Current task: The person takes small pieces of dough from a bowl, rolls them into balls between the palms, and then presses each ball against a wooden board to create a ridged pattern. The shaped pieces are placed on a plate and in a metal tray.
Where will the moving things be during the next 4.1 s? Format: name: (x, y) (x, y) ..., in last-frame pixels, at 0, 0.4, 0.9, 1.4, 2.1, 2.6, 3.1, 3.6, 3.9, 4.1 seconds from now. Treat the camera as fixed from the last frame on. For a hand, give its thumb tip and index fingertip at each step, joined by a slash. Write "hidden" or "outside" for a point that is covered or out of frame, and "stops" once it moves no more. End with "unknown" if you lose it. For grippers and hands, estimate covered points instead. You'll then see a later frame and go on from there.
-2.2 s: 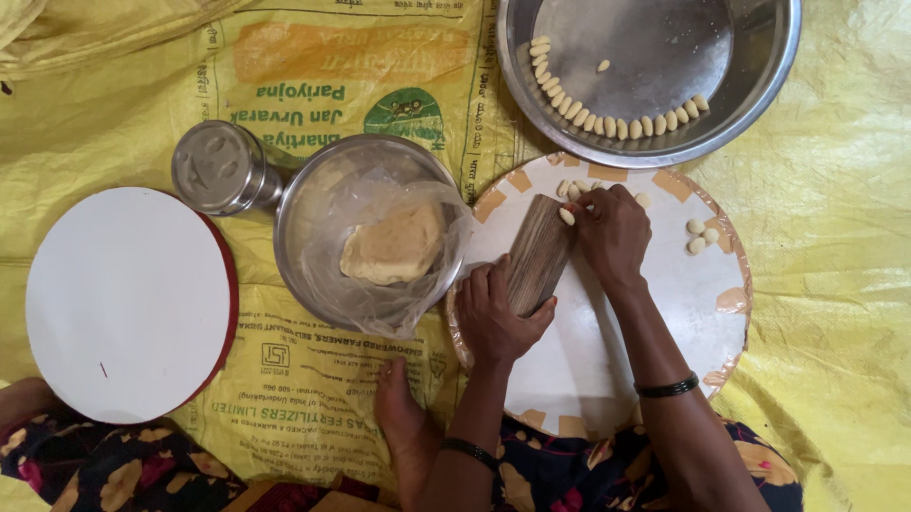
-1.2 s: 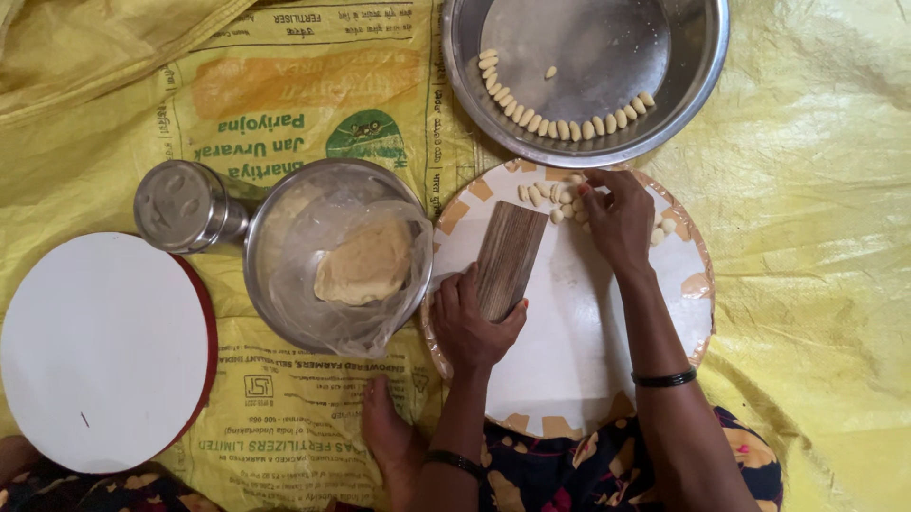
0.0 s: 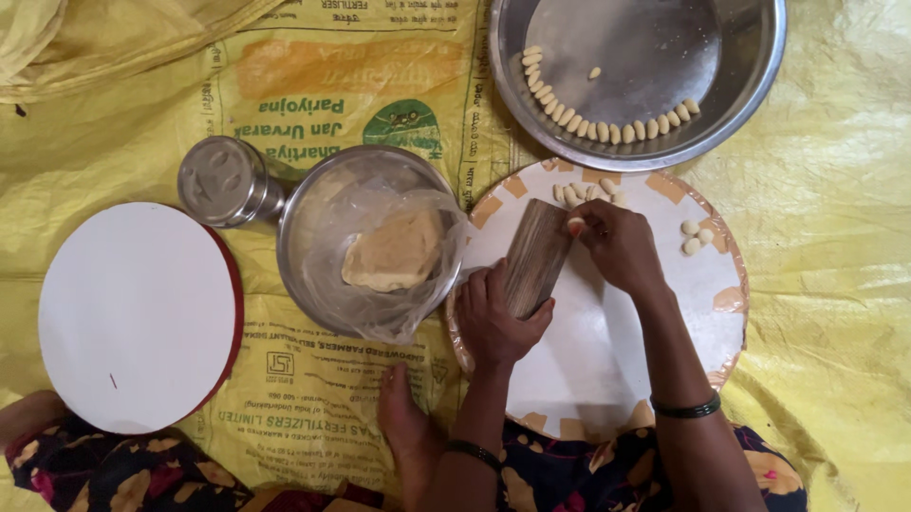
small dough piece: (575, 223) (542, 233) (541, 244) (545, 243) (539, 250) (539, 245) (542, 241) (545, 237) (548, 233) (550, 229)
right hand: (576, 226)/(577, 217) (546, 241)/(542, 227) (543, 248)/(543, 235) (546, 248)/(544, 236) (537, 254)/(540, 242) (534, 248)/(554, 243) (537, 239)/(563, 239) (543, 231)/(570, 231) (546, 227)/(575, 228) (550, 222)/(578, 225)

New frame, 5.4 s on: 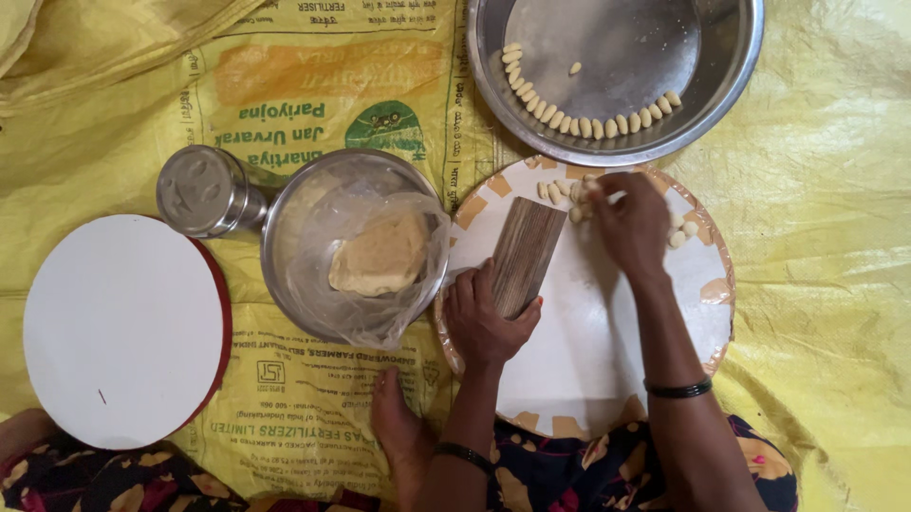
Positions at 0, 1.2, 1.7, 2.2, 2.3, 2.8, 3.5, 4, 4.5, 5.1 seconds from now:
small dough piece: hidden (597, 201) (547, 228) (529, 224) (527, 232) (529, 244) (527, 242) (527, 254) (523, 248) (524, 243)
right hand: (591, 193)/(599, 187) (599, 198)/(593, 193) (544, 234)/(537, 229) (539, 233)/(529, 213) (534, 243)/(527, 224) (528, 250)/(526, 235) (524, 248)/(523, 234) (527, 261)/(529, 250) (520, 252)/(525, 240) (518, 242)/(546, 243)

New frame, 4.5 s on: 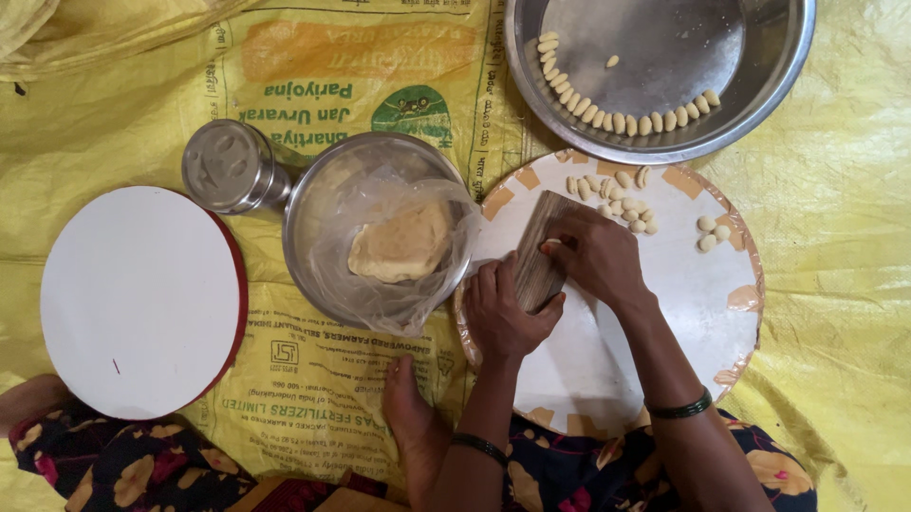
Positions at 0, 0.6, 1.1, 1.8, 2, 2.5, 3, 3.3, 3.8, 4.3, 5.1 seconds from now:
small dough piece: (549, 243) (551, 238) (554, 235) (559, 227) (562, 223) (571, 214) (572, 209) (588, 196) (653, 183) stops
small dough piece: hidden hidden hidden hidden hidden hidden hidden hidden hidden (622, 203) (560, 226)
right hand: (546, 247)/(552, 235) (544, 237)/(574, 239) (549, 231)/(580, 235) (557, 221)/(587, 226) (560, 217)/(591, 221) (574, 201)/(597, 206) (568, 213)/(581, 202) (590, 208)/(597, 196) (651, 189)/(652, 179) (614, 204)/(621, 192) (562, 230)/(559, 221)

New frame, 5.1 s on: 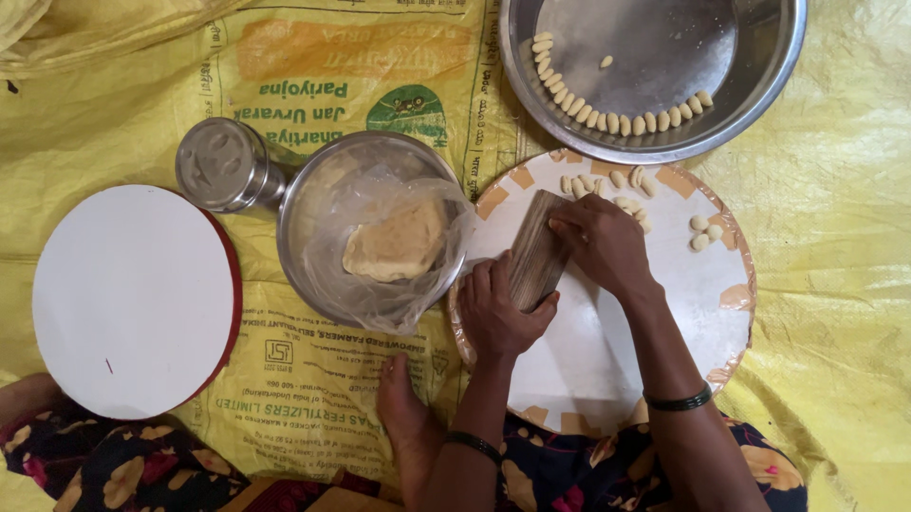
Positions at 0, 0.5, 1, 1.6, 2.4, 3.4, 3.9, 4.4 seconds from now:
small dough piece: (555, 223) (552, 231) (546, 239) (546, 233) (554, 226) (571, 207) (593, 200) (628, 191)
right hand: (557, 226)/(555, 217) (548, 238)/(551, 225) (542, 242)/(550, 230) (543, 232)/(569, 234) (549, 218)/(579, 221) (581, 197)/(587, 197) (584, 198)/(596, 197) (659, 197)/(660, 189)

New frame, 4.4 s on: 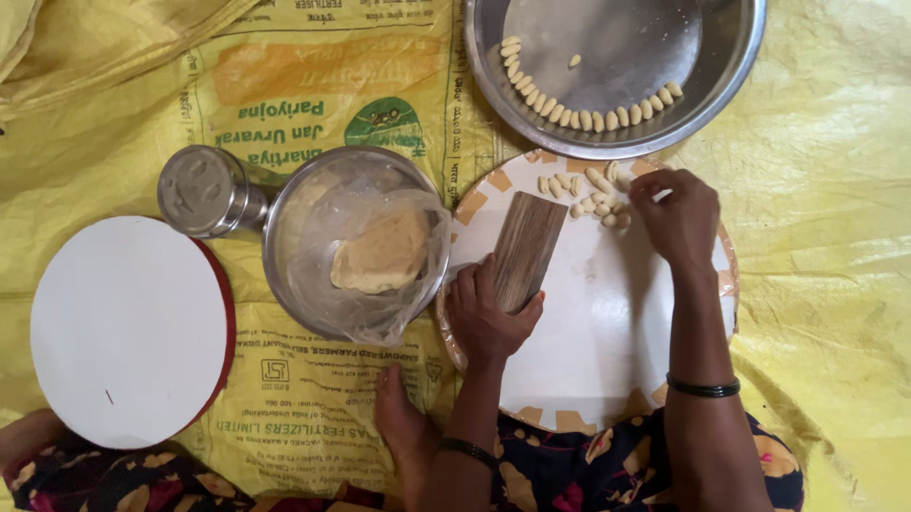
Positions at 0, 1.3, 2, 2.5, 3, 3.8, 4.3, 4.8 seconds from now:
right hand: (635, 192)/(635, 184) (532, 239)/(531, 227) (518, 247)/(524, 235) (518, 238)/(546, 239) (524, 231)/(555, 233) (533, 217)/(563, 222) (547, 206)/(566, 210) (544, 212)/(555, 204)

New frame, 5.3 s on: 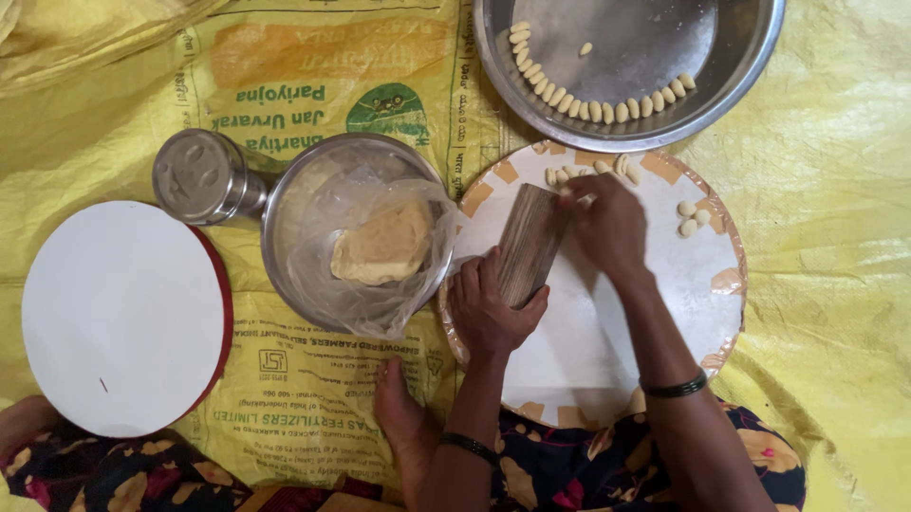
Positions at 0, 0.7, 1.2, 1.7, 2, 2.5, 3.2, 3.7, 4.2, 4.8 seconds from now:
small dough piece: (565, 192) (654, 178) stops
small dough piece: (686, 209) (692, 210) (666, 211) (628, 207) (543, 219) (532, 233) (526, 237) (529, 234) (531, 231) (537, 224)
right hand: (570, 201)/(573, 187) (682, 218)/(691, 203) (668, 216)/(677, 199) (626, 208)/(633, 191) (554, 225)/(545, 210) (532, 233)/(534, 223) (525, 239)/(544, 235) (524, 232)/(554, 233) (531, 226)/(560, 225) (539, 217)/(569, 217)

